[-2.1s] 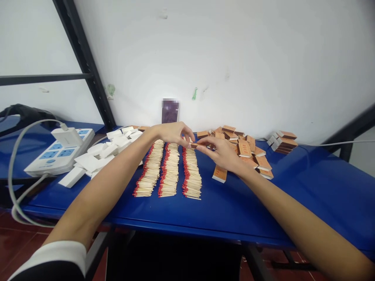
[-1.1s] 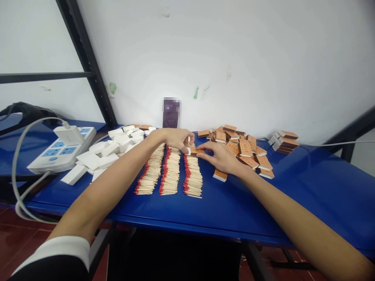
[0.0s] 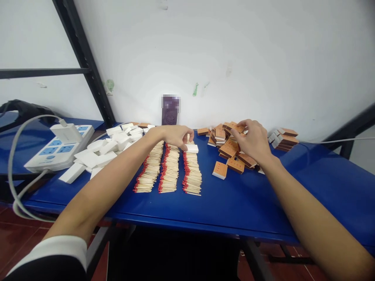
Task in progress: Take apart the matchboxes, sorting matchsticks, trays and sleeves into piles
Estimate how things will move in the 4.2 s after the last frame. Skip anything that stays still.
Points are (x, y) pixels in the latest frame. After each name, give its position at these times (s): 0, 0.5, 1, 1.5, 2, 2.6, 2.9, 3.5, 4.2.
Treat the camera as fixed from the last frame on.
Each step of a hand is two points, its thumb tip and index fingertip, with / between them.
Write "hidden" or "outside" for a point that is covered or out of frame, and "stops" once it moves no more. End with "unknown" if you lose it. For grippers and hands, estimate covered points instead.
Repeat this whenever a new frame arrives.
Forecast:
orange matchbox sleeve: (220, 169) (220, 169) (220, 169) (214, 158) (207, 153) (200, 162) (200, 162) (203, 162) (232, 132)
white matchbox tray: hidden hidden hidden hidden (197, 154) (189, 160) (190, 161) (190, 162) (193, 164)
left hand: (184, 151)/(190, 143) (185, 145)/(189, 136) (120, 143)/(116, 136) (101, 161)/(97, 155) (166, 144)/(173, 138) (189, 164)/(197, 155) (188, 165)/(195, 157) (185, 165)/(190, 159) (185, 168)/(188, 162)
right hand: (233, 130)/(235, 128) (234, 132)/(237, 133) (229, 177)/(212, 169) (219, 163)/(206, 155) (208, 159)/(200, 149) (200, 154)/(203, 165) (199, 155)/(200, 163) (203, 170)/(197, 155) (228, 139)/(229, 128)

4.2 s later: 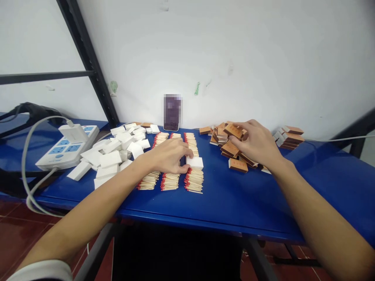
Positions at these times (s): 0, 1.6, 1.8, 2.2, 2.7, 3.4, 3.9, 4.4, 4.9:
white matchbox tray: hidden (105, 182) (105, 182) (105, 182) (105, 182) (105, 182) (129, 202) (119, 204) (80, 185)
orange matchbox sleeve: hidden hidden hidden hidden (298, 143) (240, 183) (224, 172) (190, 224) (149, 223)
white matchbox tray: hidden hidden hidden hidden hidden hidden hidden (187, 226) (147, 225)
orange matchbox sleeve: hidden hidden hidden hidden hidden (229, 176) (214, 167) stops
left hand: (187, 166)/(190, 160) (117, 143)/(112, 140) (117, 144)/(111, 140) (122, 141)/(113, 137) (125, 122)/(121, 112) (135, 155)/(138, 157) (119, 210)/(131, 207) (107, 215)/(115, 213) (78, 192)/(77, 189)
right hand: (230, 137)/(231, 126) (280, 137)/(283, 134) unknown

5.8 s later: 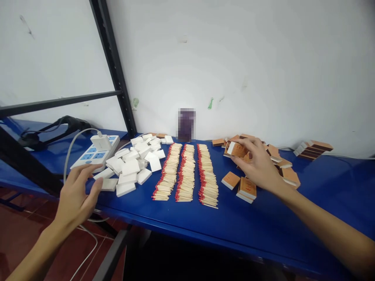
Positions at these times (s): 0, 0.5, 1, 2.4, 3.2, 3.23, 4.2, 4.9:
orange matchbox sleeve: (238, 150) (227, 150) (235, 156) (227, 156) (209, 145) (210, 145) (210, 151) (213, 154)
white matchbox tray: (231, 148) (222, 148) (231, 154) (220, 157) (202, 146) (202, 145) (202, 151) (204, 153)
left hand: (100, 178)/(104, 165) (163, 134)/(163, 133) (157, 127)/(157, 131) (136, 120)/(142, 124) (206, 140)/(202, 147) (205, 141)/(202, 147) (201, 153)/(204, 146) (200, 156)/(201, 149)
right hand: (232, 154)/(229, 142) (222, 154)/(221, 143) (228, 161)/(228, 149) (228, 160)/(224, 151) (213, 147)/(207, 141) (214, 147)/(207, 141) (211, 155)/(207, 152) (215, 157)/(212, 154)

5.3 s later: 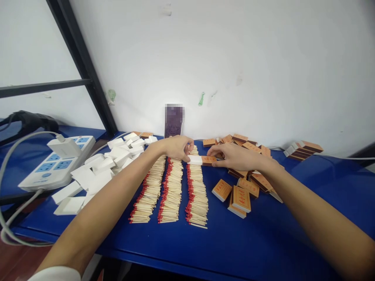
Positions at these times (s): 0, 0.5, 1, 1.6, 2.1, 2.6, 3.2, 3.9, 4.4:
orange matchbox sleeve: (209, 160) (234, 132) (252, 135) hidden hidden hidden hidden hidden hidden
orange matchbox sleeve: (241, 198) (241, 198) (241, 198) (241, 198) (241, 197) (224, 168) (204, 135) (203, 142) (197, 148)
left hand: (188, 163)/(189, 154) (189, 161)/(190, 153) (189, 156)/(189, 148) (142, 138)/(139, 130) (139, 138)/(134, 128) (168, 129)/(167, 120) (201, 135)/(205, 137) (196, 147)/(197, 139) (191, 151)/(195, 145)
right hand: (212, 164)/(208, 158) (232, 134)/(237, 134) (247, 134)/(258, 136) (231, 144)/(232, 142) (234, 205)/(225, 179) unknown

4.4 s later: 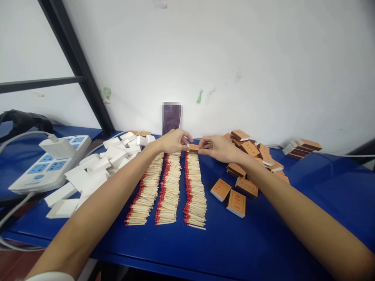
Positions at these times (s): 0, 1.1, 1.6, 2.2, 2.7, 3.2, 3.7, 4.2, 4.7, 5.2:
orange matchbox sleeve: (195, 148) (209, 142) (265, 136) hidden hidden hidden hidden hidden hidden hidden
white matchbox tray: (189, 147) (192, 151) (193, 148) (167, 128) hidden hidden hidden hidden hidden hidden
orange matchbox sleeve: (220, 190) (220, 190) (220, 190) (220, 190) (220, 191) (220, 172) (203, 132) (200, 137) (197, 139) (196, 146)
left hand: (189, 150)/(193, 144) (187, 153)/(191, 147) (188, 150)/(192, 145) (164, 132)/(164, 124) (138, 139)/(139, 129) (159, 127)/(158, 120) (200, 132)/(203, 141) (200, 135)/(201, 134) (192, 141)/(195, 139) (190, 145)/(192, 143)
right hand: (199, 151)/(201, 150) (214, 148)/(213, 146) (259, 136)/(273, 139) (239, 132)/(245, 133) (216, 187)/(221, 178) (220, 181)/(215, 165) (196, 143)/(202, 126) (203, 133)/(203, 128) (199, 140)/(201, 139) (199, 146)/(197, 145)

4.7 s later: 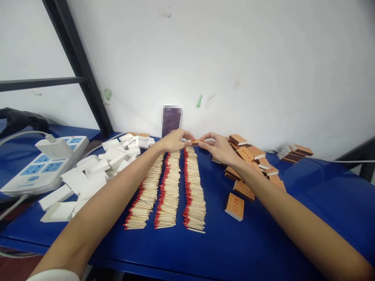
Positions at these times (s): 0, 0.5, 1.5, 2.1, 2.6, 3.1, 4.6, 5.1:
orange matchbox sleeve: (196, 142) (195, 149) (201, 150) (214, 129) (261, 128) hidden hidden hidden
white matchbox tray: (189, 142) (188, 148) (191, 149) (191, 149) (192, 146) (181, 128) hidden hidden
left hand: (192, 144)/(195, 142) (190, 148)/(192, 146) (186, 150)/(189, 147) (186, 149)/(189, 145) (187, 146)/(190, 143) (178, 129)/(179, 124) (143, 123)/(141, 119) (162, 116)/(163, 112)
right hand: (199, 143)/(201, 142) (198, 150)/(196, 148) (205, 150)/(202, 150) (217, 131)/(215, 130) (265, 133)/(269, 133) (268, 143)/(269, 147) (195, 138)/(193, 141) (251, 221)/(226, 198)

